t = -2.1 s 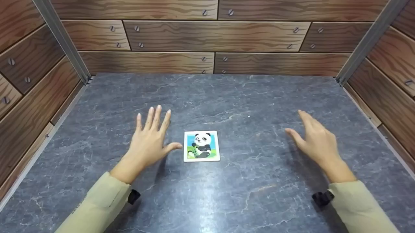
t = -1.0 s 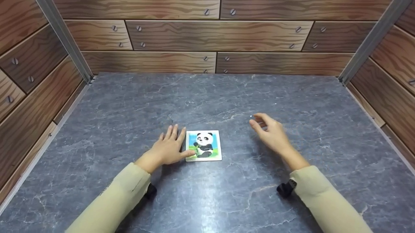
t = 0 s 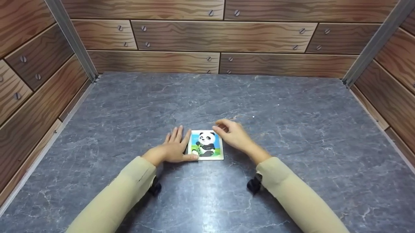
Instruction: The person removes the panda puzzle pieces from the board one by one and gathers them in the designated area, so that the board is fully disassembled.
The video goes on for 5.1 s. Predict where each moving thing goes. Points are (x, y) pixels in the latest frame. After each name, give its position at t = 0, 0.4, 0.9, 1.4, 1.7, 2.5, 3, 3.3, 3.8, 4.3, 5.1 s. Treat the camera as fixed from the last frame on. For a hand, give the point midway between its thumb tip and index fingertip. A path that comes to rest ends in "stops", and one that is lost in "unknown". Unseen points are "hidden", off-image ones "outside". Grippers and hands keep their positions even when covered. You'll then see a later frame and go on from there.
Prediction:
blue sky corner puzzle piece: (196, 137) (196, 137) (196, 137) (196, 137) (196, 137) (196, 137) (195, 137) (196, 136) (195, 137) (196, 137) (214, 130)
right hand: (219, 129) (210, 129) (205, 130) (201, 134) (201, 136) (202, 135) (203, 134) (204, 134) (203, 136) (205, 135) (222, 130)

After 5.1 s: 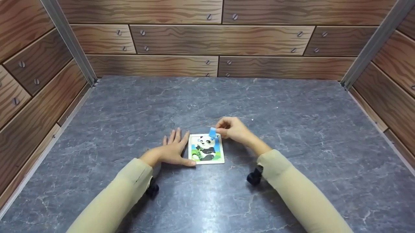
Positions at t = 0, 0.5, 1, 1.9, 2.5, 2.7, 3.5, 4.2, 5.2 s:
blue sky corner puzzle piece: (213, 133) (231, 132) (241, 133) (240, 138) stops
right hand: (221, 133) (240, 133) (249, 133) (249, 137) (240, 135) (232, 136) (213, 138) (210, 139) (208, 140)

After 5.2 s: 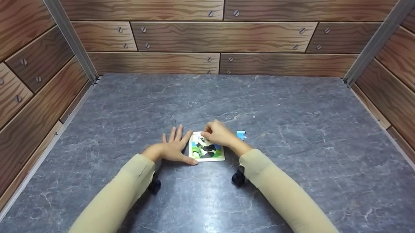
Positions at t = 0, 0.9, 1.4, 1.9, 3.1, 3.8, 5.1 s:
panda face puzzle piece: (204, 138) (205, 137) (206, 137) (206, 137) (208, 135) (226, 134) (256, 131)
right hand: (210, 137) (213, 136) (214, 137) (214, 137) (219, 134) (234, 134) (264, 131)

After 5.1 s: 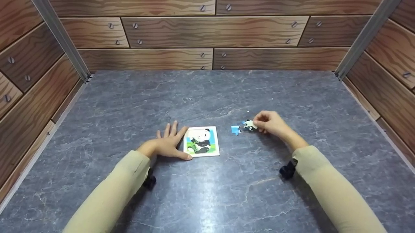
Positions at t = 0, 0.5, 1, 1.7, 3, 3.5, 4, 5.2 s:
right hand: (258, 125) (262, 128) (263, 126) (251, 125) (223, 132) (219, 134) (217, 134) (217, 131)

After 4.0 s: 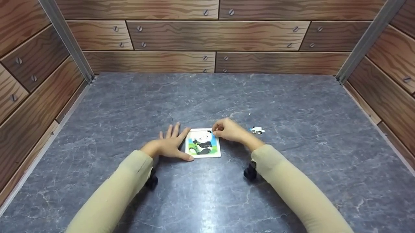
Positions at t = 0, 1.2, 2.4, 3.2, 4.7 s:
panda ear and sky puzzle piece: (211, 135) (211, 135) (210, 134) (210, 133) (236, 131)
right hand: (219, 136) (219, 133) (216, 135) (216, 137) (242, 129)

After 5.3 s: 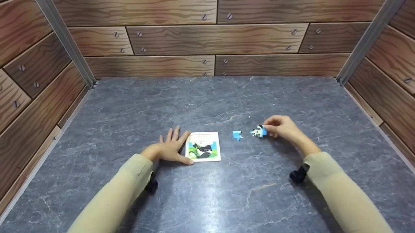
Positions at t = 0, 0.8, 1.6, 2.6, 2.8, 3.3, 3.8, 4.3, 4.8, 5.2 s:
panda ear and sky puzzle piece: (260, 131) (279, 132) stops
right hand: (267, 130) (285, 132) (283, 131) (257, 134) (251, 136) (236, 137) (220, 140) (209, 140) (201, 142) (201, 145)

